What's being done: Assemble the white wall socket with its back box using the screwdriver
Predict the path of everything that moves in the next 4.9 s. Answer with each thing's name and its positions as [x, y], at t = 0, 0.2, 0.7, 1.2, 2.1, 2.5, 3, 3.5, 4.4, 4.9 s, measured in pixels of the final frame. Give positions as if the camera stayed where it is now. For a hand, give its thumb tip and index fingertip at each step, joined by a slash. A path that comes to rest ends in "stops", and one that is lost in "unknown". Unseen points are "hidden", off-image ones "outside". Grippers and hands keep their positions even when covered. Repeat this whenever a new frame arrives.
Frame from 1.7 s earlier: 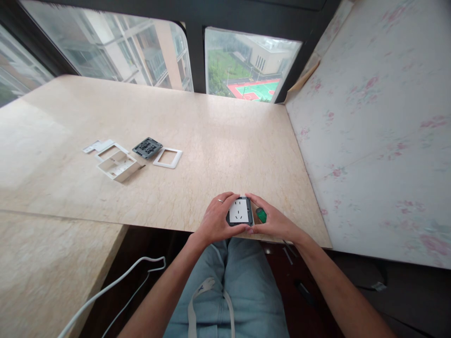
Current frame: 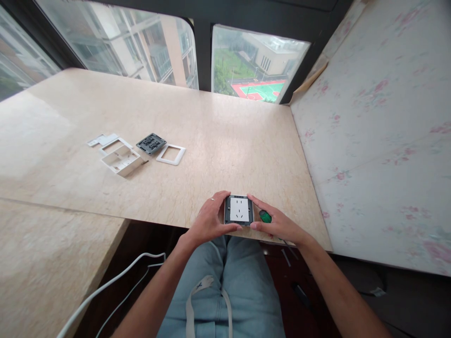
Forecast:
green-handled screwdriver: [266, 218] [266, 218] [269, 217] [260, 206] [261, 196] [285, 193] [276, 190] [260, 184] [271, 191] [276, 196]
left hand: [240, 228]/[230, 194] [244, 227]/[232, 189] [251, 226]/[246, 197] stops
right hand: [251, 225]/[247, 195] [251, 226]/[248, 195] [253, 224]/[252, 192] [250, 209]/[251, 208] [250, 201]/[251, 201] [298, 157]/[304, 170] [281, 160]/[289, 170] [251, 164]/[255, 168] [274, 193]/[269, 172] [268, 195]/[280, 185]

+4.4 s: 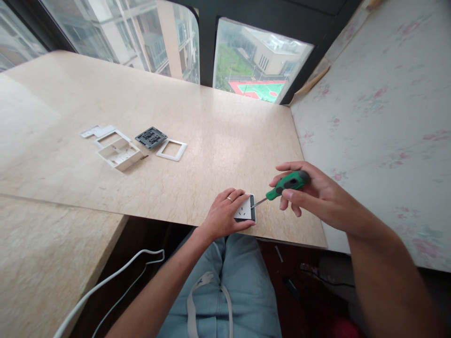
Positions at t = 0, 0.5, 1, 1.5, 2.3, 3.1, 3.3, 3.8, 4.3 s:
green-handled screwdriver: [279, 190] [282, 194] [280, 196] [284, 208] [300, 210] [254, 235] [252, 237] [255, 234] [265, 234]
white wall socket with back box: [243, 208] [243, 209] [243, 209] [243, 209] [244, 209] [226, 190] [228, 189] [235, 191] [243, 194]
left hand: [253, 224]/[250, 197] [252, 224]/[249, 197] [253, 224]/[249, 197] [253, 224]/[249, 196] [252, 225]/[250, 196] [243, 215]/[243, 207] [234, 220]/[243, 206] [244, 204]/[250, 199] [250, 209]/[247, 178]
right hand: [283, 191]/[276, 171] [276, 194]/[286, 184] [270, 186]/[297, 193] [296, 213]/[285, 216] [310, 190]/[301, 184] [244, 214]/[246, 210] [248, 211]/[247, 209] [251, 208]/[249, 203] [258, 202]/[250, 196]

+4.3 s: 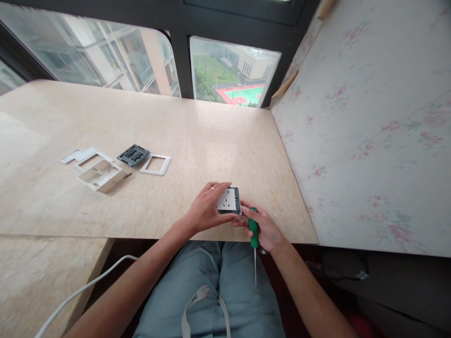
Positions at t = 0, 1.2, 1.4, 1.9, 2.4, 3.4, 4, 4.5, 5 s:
green-handled screwdriver: [254, 239] [256, 242] [258, 241] [262, 236] [260, 232] [250, 220] [250, 218] stops
white wall socket with back box: [228, 201] [227, 208] stops
left hand: [236, 216]/[231, 185] [235, 226]/[230, 192] [234, 225]/[229, 193] [233, 224]/[228, 194] [234, 224]/[229, 194] [232, 227]/[231, 194] [222, 229]/[220, 193] stops
right hand: [242, 208]/[238, 202] [238, 213]/[238, 209] [238, 212]/[238, 209] [239, 215]/[239, 209] [239, 214]/[239, 206] [230, 228]/[237, 196] [234, 226]/[237, 196] stops

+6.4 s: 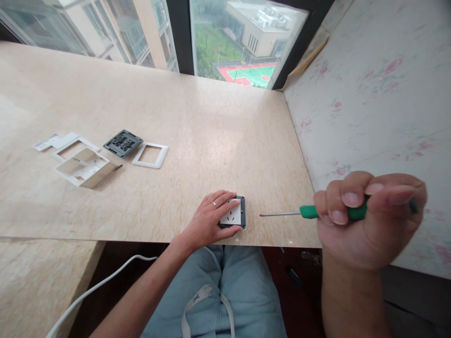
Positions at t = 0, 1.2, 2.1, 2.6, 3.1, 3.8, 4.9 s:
green-handled screwdriver: [321, 212] [267, 202] [277, 215] [271, 211] [271, 213] [269, 214] [276, 220]
right hand: [384, 186]/[368, 203] [277, 204]/[266, 185] [272, 213]/[305, 218] [277, 217]/[269, 184] [263, 213]/[280, 197] [275, 217]/[278, 182] [280, 224]/[276, 198]

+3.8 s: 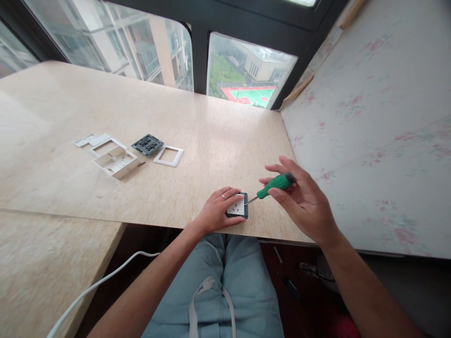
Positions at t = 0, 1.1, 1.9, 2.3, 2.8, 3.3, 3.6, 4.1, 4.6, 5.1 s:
left hand: [244, 221]/[243, 199] [244, 222]/[243, 198] [244, 221]/[241, 191] stops
right hand: [272, 193]/[274, 167] [276, 198]/[273, 181] [269, 192]/[270, 172] [266, 192]/[273, 183] [276, 190]/[268, 168] [277, 192]/[266, 168] [265, 190]/[269, 175] [266, 191]/[272, 175] [268, 191]/[267, 173] [267, 193]/[264, 176]

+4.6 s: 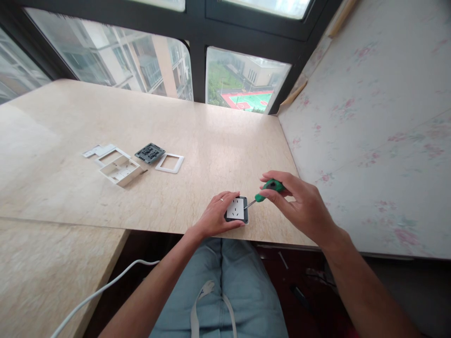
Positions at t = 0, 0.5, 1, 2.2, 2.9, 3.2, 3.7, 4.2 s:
green-handled screwdriver: [264, 193] [262, 195] [264, 196] [279, 191] [258, 200] [237, 195] [207, 189] [205, 191]
left hand: [244, 225]/[239, 194] [244, 225]/[239, 194] [243, 225]/[238, 194] [244, 227]/[238, 192] [213, 208]/[213, 194] [231, 213]/[227, 192] [210, 199]/[204, 183] [208, 196]/[203, 184]
right hand: [264, 195]/[263, 178] [263, 197]/[260, 181] [266, 196]/[259, 175] [273, 186]/[292, 179] [252, 201]/[261, 183] [224, 206]/[232, 188] [227, 223]/[229, 191] [224, 225]/[225, 196]

